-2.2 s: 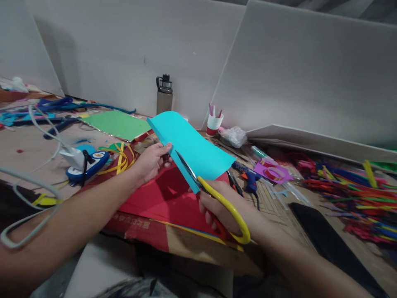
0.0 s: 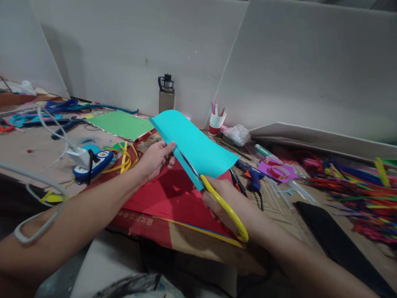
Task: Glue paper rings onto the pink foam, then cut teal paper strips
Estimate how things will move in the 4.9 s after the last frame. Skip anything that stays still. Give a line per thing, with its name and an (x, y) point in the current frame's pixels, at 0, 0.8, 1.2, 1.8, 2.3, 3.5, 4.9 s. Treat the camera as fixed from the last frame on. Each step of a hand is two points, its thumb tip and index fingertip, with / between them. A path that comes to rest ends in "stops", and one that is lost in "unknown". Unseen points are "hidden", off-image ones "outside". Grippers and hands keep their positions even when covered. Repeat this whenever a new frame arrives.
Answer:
left hand: (180, 142)/(173, 149) (179, 142)/(174, 149) (180, 143)/(175, 150) (172, 136)/(170, 145) (171, 139)/(171, 145) (173, 141)/(172, 147) (175, 140)/(172, 147)
right hand: (206, 194)/(206, 199) (206, 195)/(204, 198) (206, 197)/(205, 199) (206, 195)/(207, 196) (208, 195)/(208, 201) (205, 196)/(197, 194) unknown

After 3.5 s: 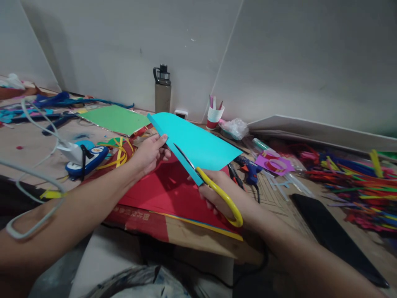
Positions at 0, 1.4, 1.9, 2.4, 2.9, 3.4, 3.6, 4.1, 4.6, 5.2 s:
yellow-handled scissors: (208, 182) hidden (206, 180) (204, 180) (195, 168) (195, 169) (195, 170) (195, 170) (194, 170) (192, 169)
teal paper sheet: (194, 144) (195, 143) (197, 142) (195, 141) (185, 133) (188, 131) (188, 132) (186, 132) (188, 132) (190, 132)
left hand: (169, 135)/(168, 142) (171, 134)/(168, 141) (172, 137)/(170, 142) (171, 135)/(169, 142) (164, 129)/(163, 137) (165, 131)/(164, 139) (165, 132)/(164, 139) (157, 123)/(158, 134) (161, 126)/(161, 136) (164, 129)/(164, 139)

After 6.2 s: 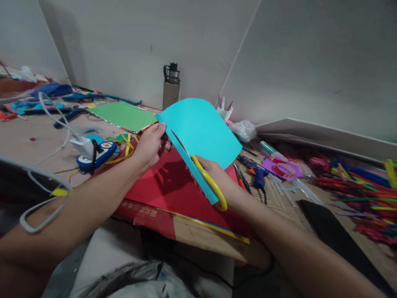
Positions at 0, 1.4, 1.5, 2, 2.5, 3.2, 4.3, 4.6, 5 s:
yellow-handled scissors: (201, 169) (199, 167) (199, 167) (198, 169) (197, 167) (197, 164) (197, 160) (196, 161) (198, 189)
teal paper sheet: (201, 134) (205, 133) (205, 134) (206, 136) (205, 136) (209, 136) (214, 138) (194, 157) (194, 157)
teal paper strips: hidden hidden hidden hidden hidden hidden (200, 189) (196, 183) (170, 177)
left hand: (167, 121)/(167, 133) (175, 127)/(173, 137) (175, 127)/(174, 137) (170, 122)/(168, 132) (171, 123)/(168, 133) (173, 125)/(171, 133) (176, 128)/(173, 137) (170, 125)/(168, 135) unknown
right hand: (191, 170)/(191, 174) (190, 166)/(187, 169) (191, 166)/(188, 170) (191, 172)/(188, 171) (189, 167)/(188, 171) (189, 166)/(186, 168) (187, 157)/(185, 163) (186, 160)/(185, 165) (199, 190)/(193, 183)

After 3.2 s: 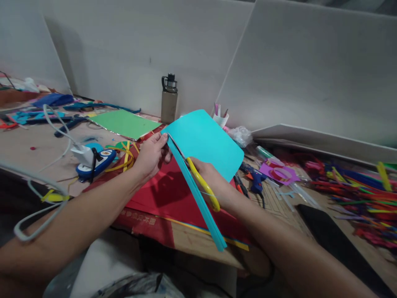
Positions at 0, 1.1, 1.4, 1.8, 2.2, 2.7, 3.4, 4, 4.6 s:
yellow-handled scissors: (195, 171) (195, 167) (194, 168) (196, 196) (225, 210) (226, 215) stops
teal paper sheet: (205, 144) (210, 145) (192, 164) (192, 164) (192, 164) (192, 164) (184, 166) (181, 165) (176, 151)
teal paper strips: hidden (198, 196) (194, 190) (169, 184) (147, 179) (139, 174) (135, 176) (133, 168) (135, 150)
right hand: (188, 173)/(185, 175) (185, 163)/(184, 169) (184, 167)/(183, 171) (197, 196)/(192, 189) (241, 212)/(221, 204) (227, 178)/(216, 169) (215, 166)/(201, 162) (207, 165)/(207, 150) (222, 153)/(220, 154)

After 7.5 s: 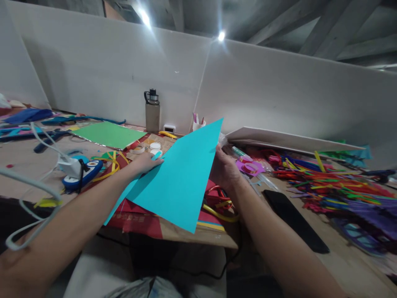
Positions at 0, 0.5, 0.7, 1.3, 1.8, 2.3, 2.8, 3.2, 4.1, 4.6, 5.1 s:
teal paper sheet: (179, 178) (181, 183) (176, 185) (168, 193) (163, 194) (163, 194) (166, 194) (151, 142) (198, 128) (210, 143) (212, 139)
teal paper sheet: hidden hidden hidden hidden hidden hidden hidden (174, 177) (169, 184) stops
teal paper strips: (128, 190) (127, 189) (128, 185) (134, 191) (141, 197) (142, 197) (143, 165) (128, 150) (198, 120) (177, 123) (135, 144)
left hand: (165, 161)/(154, 165) (165, 165)/(157, 164) (166, 159)/(159, 157) (200, 150)/(190, 160) (204, 157)/(196, 156) (203, 157)/(197, 157) (191, 161)/(186, 162) (151, 111)/(147, 115) (193, 131)/(191, 125) (189, 121)/(183, 126) (147, 122)/(148, 127)
right hand: (215, 142)/(197, 146) (220, 137)/(203, 141) (213, 144)/(205, 144) (202, 151)/(198, 150) (202, 151)/(196, 151) (199, 152)/(195, 153) (201, 164)/(199, 159) (209, 161)/(210, 151) (170, 185)/(187, 134) (216, 147)/(215, 144) (231, 139)/(232, 135)

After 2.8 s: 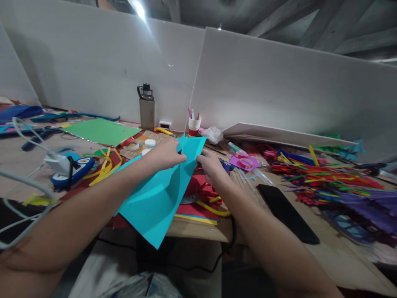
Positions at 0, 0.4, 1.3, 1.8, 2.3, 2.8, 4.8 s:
teal paper sheet: (158, 190) (140, 138) (187, 122) (202, 138) (205, 134) (233, 120) (242, 118)
teal paper sheet: hidden (168, 174) (159, 180) (159, 180) (159, 180) (159, 180) (157, 149)
teal paper strips: (133, 161) (116, 146) (186, 113) (165, 117) (125, 141) (145, 136) (124, 111)
left hand: (183, 157)/(179, 158) (138, 105)/(135, 109) (181, 124)/(179, 118) (176, 115)/(172, 121) (137, 118)/(139, 123) (153, 146)/(140, 149) (136, 117)/(140, 123)
right hand: (194, 160)/(192, 155) (203, 157)/(204, 147) (158, 181)/(177, 129) (208, 142)/(207, 139) (223, 134)/(225, 130) (243, 137)/(247, 131) (245, 139)/(251, 129)

